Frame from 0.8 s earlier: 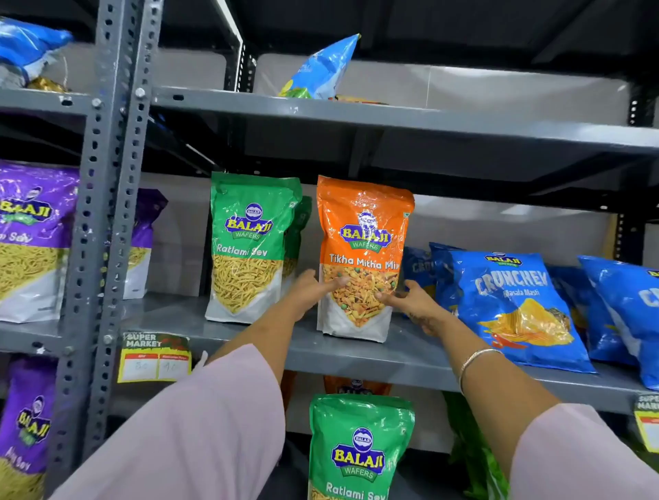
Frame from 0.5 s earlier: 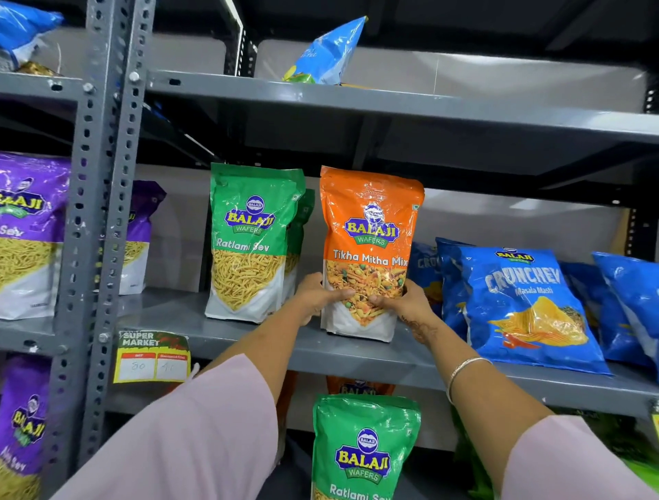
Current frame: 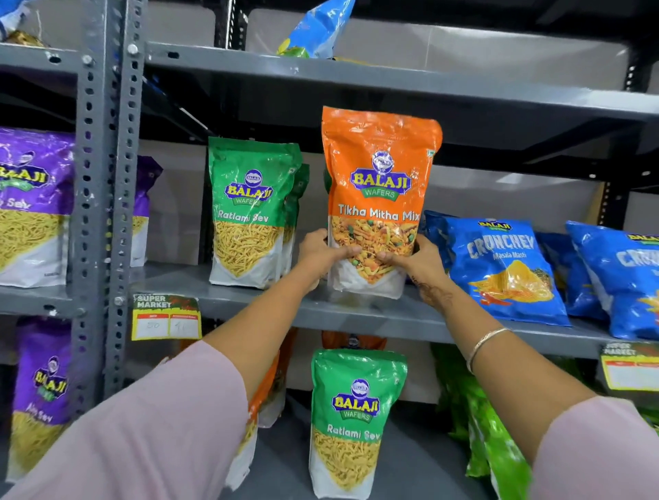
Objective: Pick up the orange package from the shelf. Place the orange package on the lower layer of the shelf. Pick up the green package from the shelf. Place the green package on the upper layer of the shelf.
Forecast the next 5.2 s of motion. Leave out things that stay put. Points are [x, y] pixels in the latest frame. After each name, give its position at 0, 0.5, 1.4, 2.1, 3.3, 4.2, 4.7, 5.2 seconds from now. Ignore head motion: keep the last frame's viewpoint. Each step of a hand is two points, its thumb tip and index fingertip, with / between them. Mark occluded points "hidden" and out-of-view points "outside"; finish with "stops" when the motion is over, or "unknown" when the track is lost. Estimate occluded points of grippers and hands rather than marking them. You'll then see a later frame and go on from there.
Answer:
orange Balaji Tikha Mitha Mix package: [376, 203] [440, 251] [451, 429] [445, 428] stops
green Balaji Ratlami Sev package: [353, 423] [353, 423] [353, 423] [353, 423] [341, 411] [361, 297] [375, 201] [371, 225]
left hand: [362, 250]/[345, 242] [426, 329]/[396, 301] [440, 490]/[414, 454] [425, 488]/[395, 463] [328, 474]/[317, 450] [346, 386]/[337, 356] [363, 261]/[337, 258] [360, 270]/[339, 272]
right hand: [375, 256]/[394, 240] [448, 337]/[468, 298] outside/[469, 463] outside [343, 482]/[360, 445] [372, 401]/[377, 365] [390, 271]/[395, 260] [371, 275]/[385, 273]

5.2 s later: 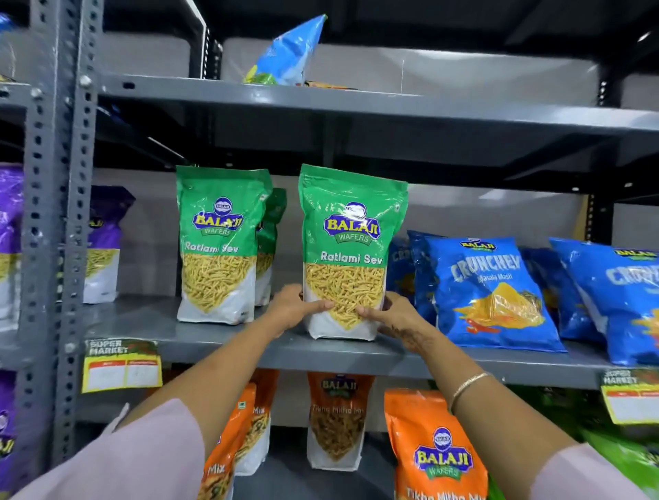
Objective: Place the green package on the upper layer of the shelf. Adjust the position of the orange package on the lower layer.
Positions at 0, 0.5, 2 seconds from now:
orange Balaji Tikha Mitha Mix package: [440, 472] [440, 472] [342, 461]
left hand: [337, 302]/[317, 304] [320, 337]/[290, 304] outside/[321, 494]
right hand: [349, 308]/[367, 303] [394, 322]/[424, 299] outside/[365, 487]

